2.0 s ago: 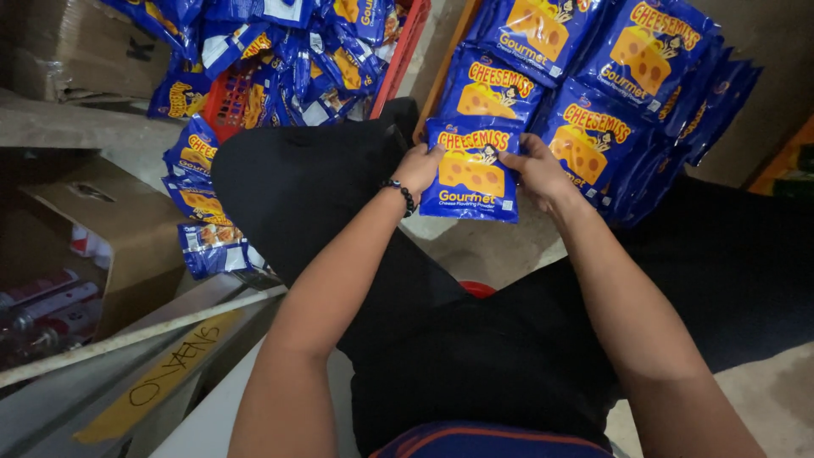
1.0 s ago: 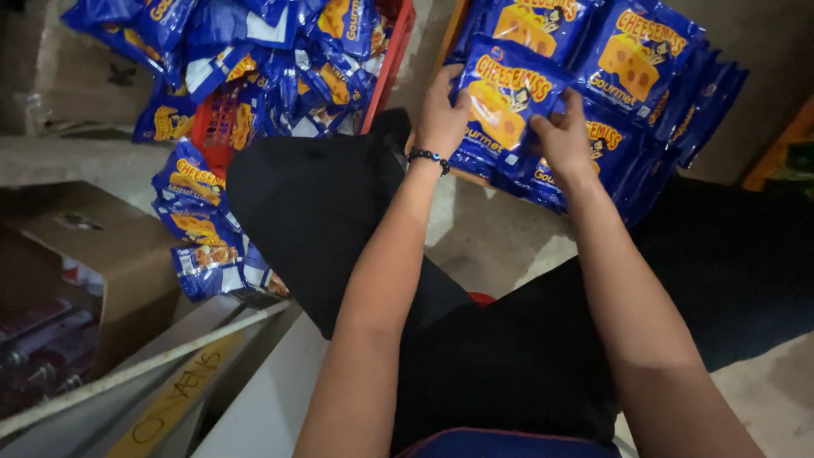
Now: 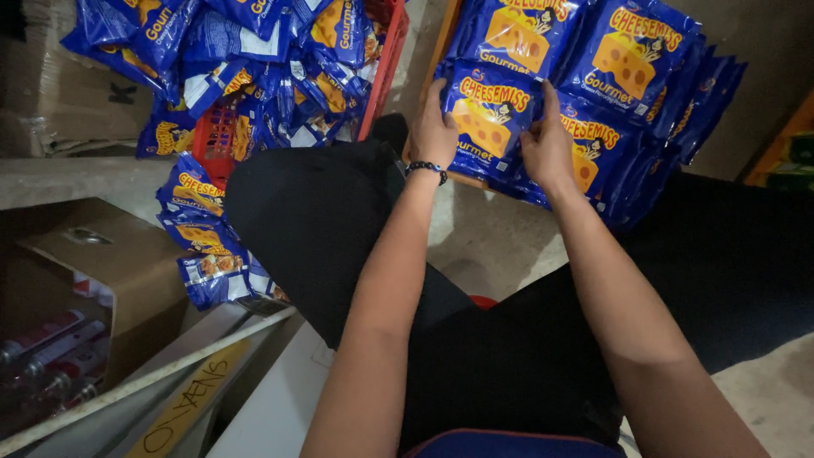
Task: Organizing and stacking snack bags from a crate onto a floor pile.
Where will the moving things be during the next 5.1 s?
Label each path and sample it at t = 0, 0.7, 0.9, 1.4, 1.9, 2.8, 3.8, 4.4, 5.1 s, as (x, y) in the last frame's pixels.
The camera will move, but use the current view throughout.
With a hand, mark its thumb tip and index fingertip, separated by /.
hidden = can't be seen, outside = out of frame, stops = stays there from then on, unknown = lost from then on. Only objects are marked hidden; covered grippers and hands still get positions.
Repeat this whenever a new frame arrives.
blue Cheesemiss snack bag: (485, 122) (483, 120) (483, 119) (483, 120) (482, 122) (482, 123) (483, 121) (460, 101) (460, 101)
left hand: (447, 114)/(442, 78) (441, 117)/(444, 81) (442, 119)/(443, 83) (442, 120)/(439, 88) (440, 122)/(437, 90) (440, 122)/(438, 93) (447, 130)/(433, 94) (384, 120)/(367, 100) (321, 110)/(304, 103)
right hand: (527, 135)/(552, 82) (526, 132)/(546, 89) (526, 131)/(546, 89) (528, 129)/(544, 89) (528, 131)/(544, 89) (527, 130)/(543, 88) (528, 125)/(532, 105) (506, 113)/(509, 109) (400, 69)/(400, 66)

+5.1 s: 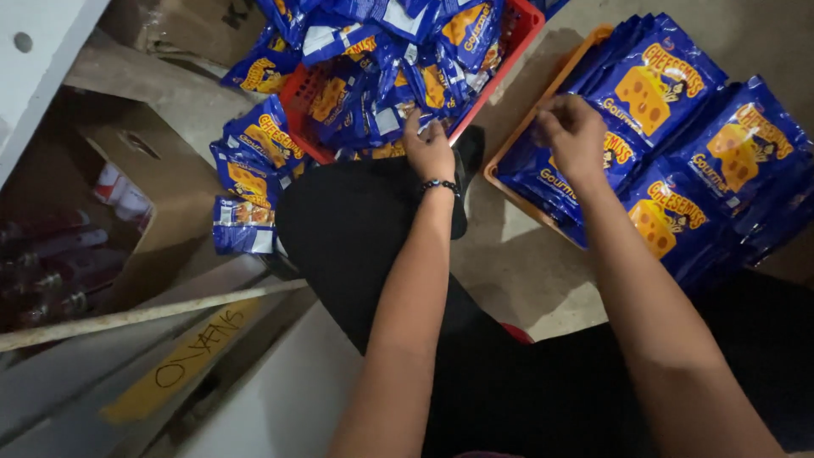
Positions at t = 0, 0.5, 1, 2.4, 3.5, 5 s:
blue Cheesemiss snack bag: (423, 9) (423, 9) outside (638, 212) (685, 234) (636, 185)
left hand: (435, 120)/(419, 108) (411, 43)/(399, 35) (415, 27)/(421, 31) (591, 156)/(598, 150) (657, 209)/(656, 197) (619, 163)/(616, 153)
right hand: (544, 113)/(543, 110) (479, 47)/(475, 51) (462, 52)/(456, 58) (670, 216)/(658, 194) (774, 193)/(762, 199) (673, 175)/(666, 172)

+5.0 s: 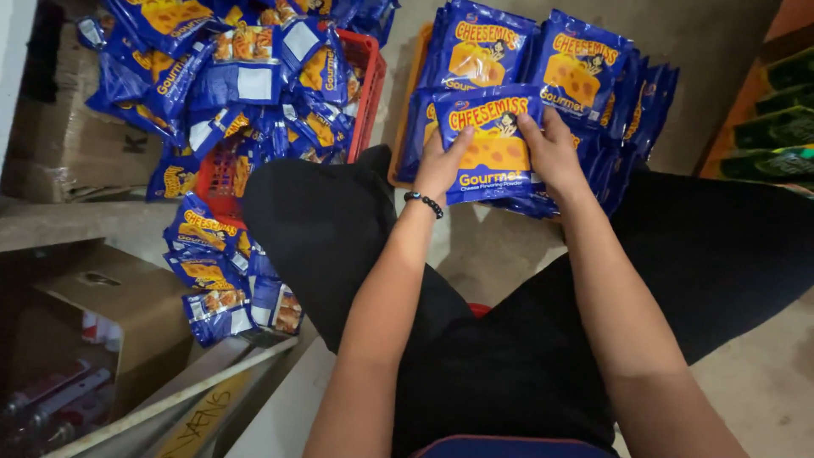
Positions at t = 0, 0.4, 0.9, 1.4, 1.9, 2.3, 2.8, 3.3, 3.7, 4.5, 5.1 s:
blue Cheesemiss snack bag: (488, 144) (483, 142) (484, 105) (508, 48) (512, 46) (508, 55) (505, 55) (502, 60) (499, 56) (471, 59) (471, 59)
left hand: (471, 130)/(471, 120) (459, 129)/(457, 118) (451, 100)/(453, 94) (468, 42)/(468, 21) (476, 33)/(476, 12) (472, 45)/(475, 20) (467, 52)/(466, 10) (471, 60)/(468, 15) (470, 63)/(455, 21) (326, 124)/(302, 109) (263, 144)/(257, 139)
right hand: (520, 119)/(520, 118) (517, 123)/(513, 123) (522, 112)/(523, 90) (541, 68)/(551, 28) (545, 76)/(560, 36) (545, 84)/(560, 44) (543, 86)/(564, 32) (542, 88)/(559, 39) (532, 90)/(546, 48) (484, 95)/(486, 101) (339, 116)/(340, 115)

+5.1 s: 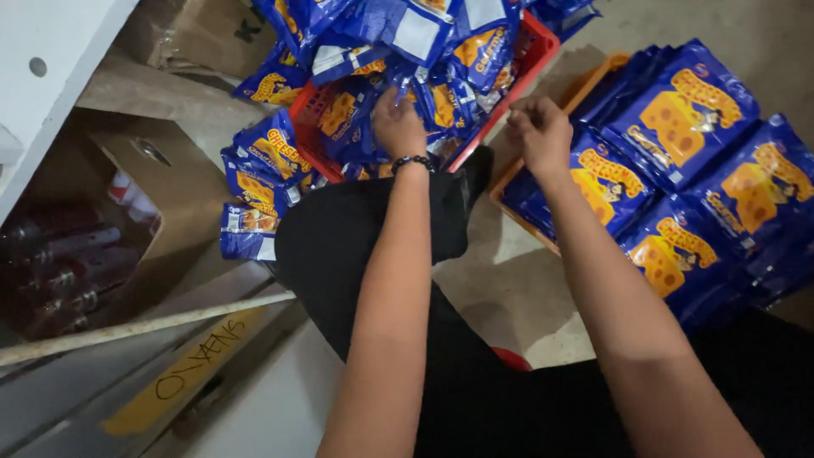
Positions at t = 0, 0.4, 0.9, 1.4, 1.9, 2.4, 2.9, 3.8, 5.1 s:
blue Cheesemiss snack bag: hidden (467, 141) (472, 136) (551, 131) (729, 233) (746, 309) (733, 307) (709, 260) (750, 223)
left hand: (406, 98)/(400, 88) (456, 158)/(458, 145) (454, 158)/(451, 154) (519, 120)/(512, 119) (684, 214)/(697, 189) (699, 290)/(707, 266) (737, 269)/(745, 254) (700, 214)/(708, 201) (689, 259)/(698, 221)
right hand: (516, 112)/(516, 111) (488, 131)/(483, 118) (489, 144)/(487, 120) (575, 126)/(592, 111) (781, 241)/(774, 211) outside (775, 305)/(805, 277) (723, 284)/(761, 241) (712, 260)/(774, 233)

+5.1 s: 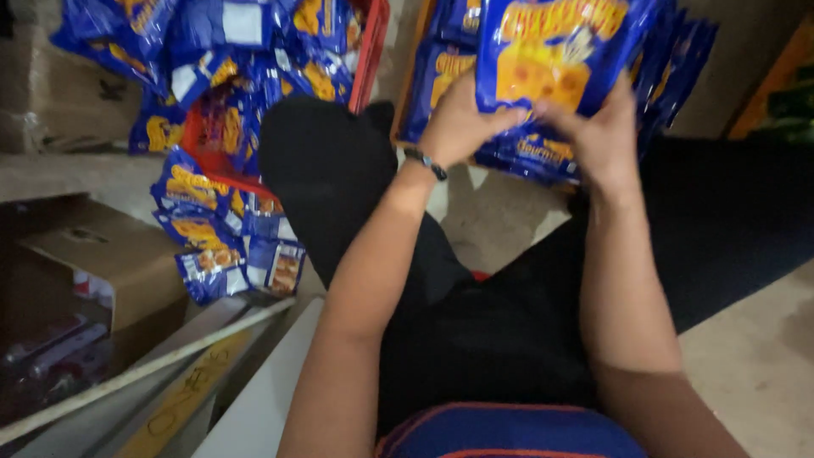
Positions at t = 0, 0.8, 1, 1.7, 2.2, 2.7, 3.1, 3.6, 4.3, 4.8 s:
blue Cheesemiss snack bag: (553, 53) (559, 61) (564, 64) (490, 107) (481, 109) (467, 83) (460, 93) (463, 98) (463, 96) (454, 98)
left hand: (524, 113)/(517, 74) (519, 82)/(521, 59) (515, 73)/(516, 39) (461, 102)/(453, 76) (448, 100)/(431, 73) (426, 86)/(417, 58) (440, 117)/(404, 53) (423, 112)/(408, 75) (419, 103)/(413, 85) (390, 68)/(354, 6)
right hand: (539, 104)/(577, 53) (561, 103)/(571, 67) (577, 83)/(587, 52) (504, 119)/(516, 97) (492, 136)/(512, 106) (498, 119)/(525, 73) (487, 128)/(518, 84) (490, 128)/(516, 94) (479, 141)/(495, 117) (436, 212)/(428, 204)

